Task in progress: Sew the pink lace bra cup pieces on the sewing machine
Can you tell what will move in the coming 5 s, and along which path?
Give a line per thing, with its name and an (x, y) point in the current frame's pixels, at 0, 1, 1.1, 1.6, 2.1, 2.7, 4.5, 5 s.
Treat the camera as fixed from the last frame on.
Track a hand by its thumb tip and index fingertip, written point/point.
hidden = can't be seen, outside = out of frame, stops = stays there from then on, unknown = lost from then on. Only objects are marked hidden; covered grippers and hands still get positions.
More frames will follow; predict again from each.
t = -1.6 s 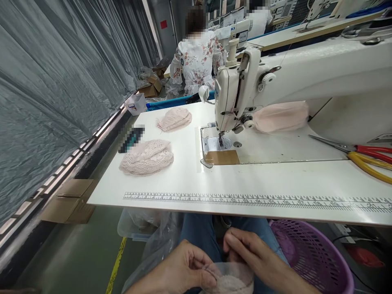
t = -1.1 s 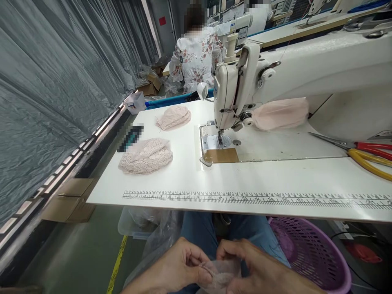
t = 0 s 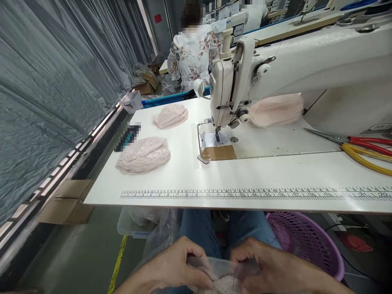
pink lace bra cup with mesh lining: (224, 278) (222, 276) (214, 272) (205, 242) (215, 265) (216, 273) hidden (153, 127)
left hand: outside/(210, 287) (212, 292)/(204, 284) (212, 279)/(202, 272) (194, 227)/(194, 227) (214, 279)/(208, 264) (217, 277)/(213, 277) (199, 253)/(202, 251) (141, 128)/(143, 120)
right hand: outside/(240, 292) (233, 286)/(233, 287) (231, 268)/(225, 268) (218, 252)/(203, 246) (219, 262)/(227, 274) (219, 268)/(220, 275) unknown

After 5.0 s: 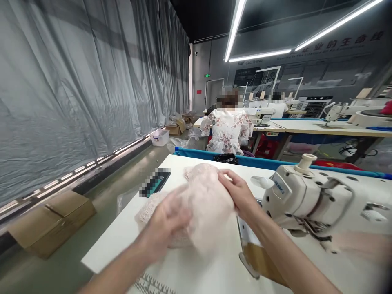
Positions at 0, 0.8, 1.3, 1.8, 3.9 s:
pink lace bra cup with mesh lining: (207, 208) (201, 176) (205, 177) stops
pink lace cup piece: (153, 214) (153, 214) (158, 224) (162, 228) (326, 289)
left hand: (196, 207)/(190, 186) (199, 191)/(201, 185) (189, 224)/(191, 222) (185, 224)/(185, 229) unknown
right hand: (216, 172)/(215, 178) (208, 177)/(207, 175) (200, 235)/(194, 233) (198, 224)/(194, 224) (205, 280)/outside

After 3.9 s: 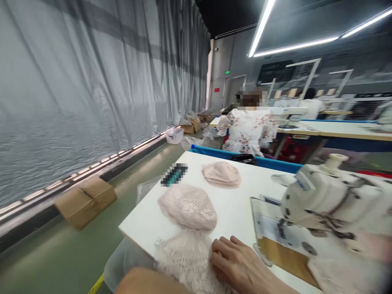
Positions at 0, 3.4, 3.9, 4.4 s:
pink lace cup piece: (187, 261) (277, 268) stops

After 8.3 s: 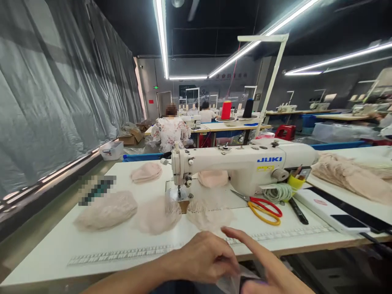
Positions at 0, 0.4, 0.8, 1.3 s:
sheer pink mesh lining piece: (236, 282) (211, 292) (208, 291) outside
left hand: (233, 272)/(238, 281) (204, 291)/(208, 279) (188, 287)/(204, 289) outside
right hand: (233, 289)/(220, 238) (212, 259)/(220, 279) (216, 259)/(226, 282) (242, 273)/outside

